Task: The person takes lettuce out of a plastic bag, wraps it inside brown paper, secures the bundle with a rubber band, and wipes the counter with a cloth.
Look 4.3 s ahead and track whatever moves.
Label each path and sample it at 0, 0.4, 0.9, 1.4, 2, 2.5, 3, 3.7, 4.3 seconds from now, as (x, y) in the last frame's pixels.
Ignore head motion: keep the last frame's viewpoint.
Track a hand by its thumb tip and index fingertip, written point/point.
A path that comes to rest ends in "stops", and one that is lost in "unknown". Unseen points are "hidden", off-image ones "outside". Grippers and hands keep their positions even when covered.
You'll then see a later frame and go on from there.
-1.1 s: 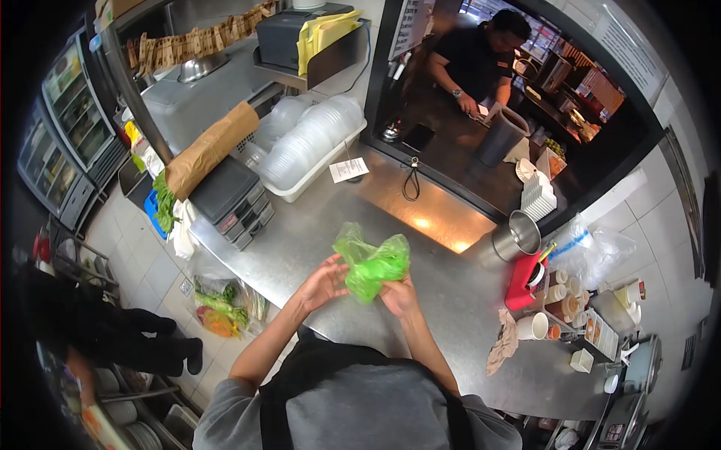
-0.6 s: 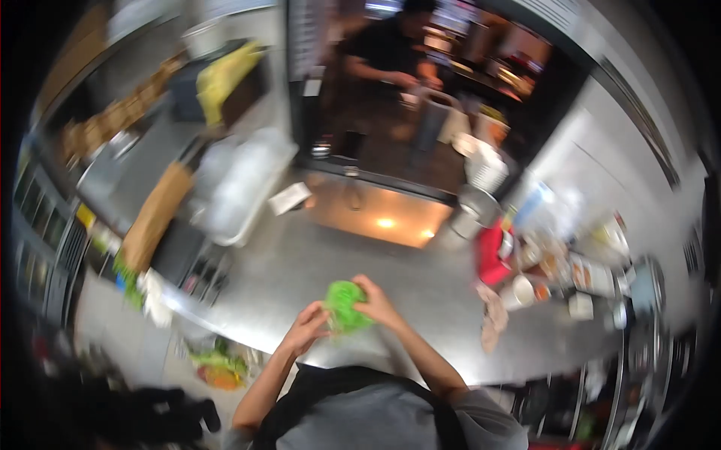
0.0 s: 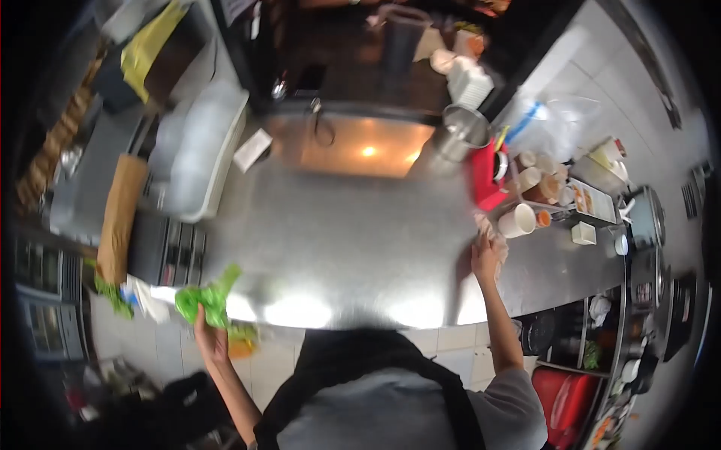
green plastic bag: (206, 300) (199, 345) (181, 404) (191, 424) (184, 395) (192, 336) (257, 147) (217, 261) (245, 156)
beige wiping cloth: (491, 238) (364, 212) (250, 381) (283, 215) (255, 355) (279, 227) (415, 165) (266, 133) (270, 290)
ticket spike with white receipt: (252, 150) (252, 150) (252, 150) (252, 150) (252, 150) (252, 150) (241, 184) (226, 249) (253, 147)
left hand: (199, 308)/(203, 295) (190, 355)/(190, 339) (175, 417)/(165, 393) (190, 439)/(176, 419) (181, 411)/(171, 388) (184, 342)/(176, 321) (252, 144)/(253, 136) (214, 266)/(214, 251) (236, 159)/(236, 146)
right hand: (473, 248)/(479, 237) (343, 196)/(341, 188) (224, 360)/(219, 359) (268, 188)/(283, 162) (242, 318)/(245, 325) (274, 258)/(268, 234) (408, 164)/(413, 147) (255, 145)/(252, 133) (265, 275)/(261, 282)

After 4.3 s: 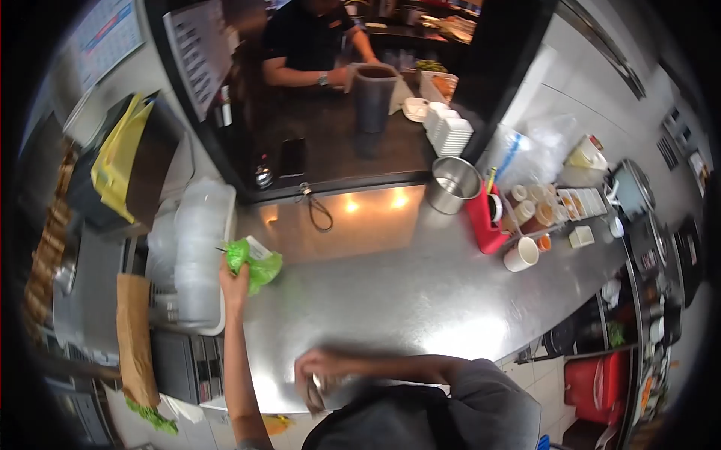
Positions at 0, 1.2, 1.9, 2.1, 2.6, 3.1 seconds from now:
green plastic bag: (252, 263) (346, 412) outside outside outside outside
beige wiping cloth: (314, 388) (421, 265) stops
left hand: (244, 268)/(240, 254) (347, 414)/(327, 397) outside outside outside outside
right hand: (306, 376)/(303, 383) (426, 259)/(422, 247) outside outside outside unknown

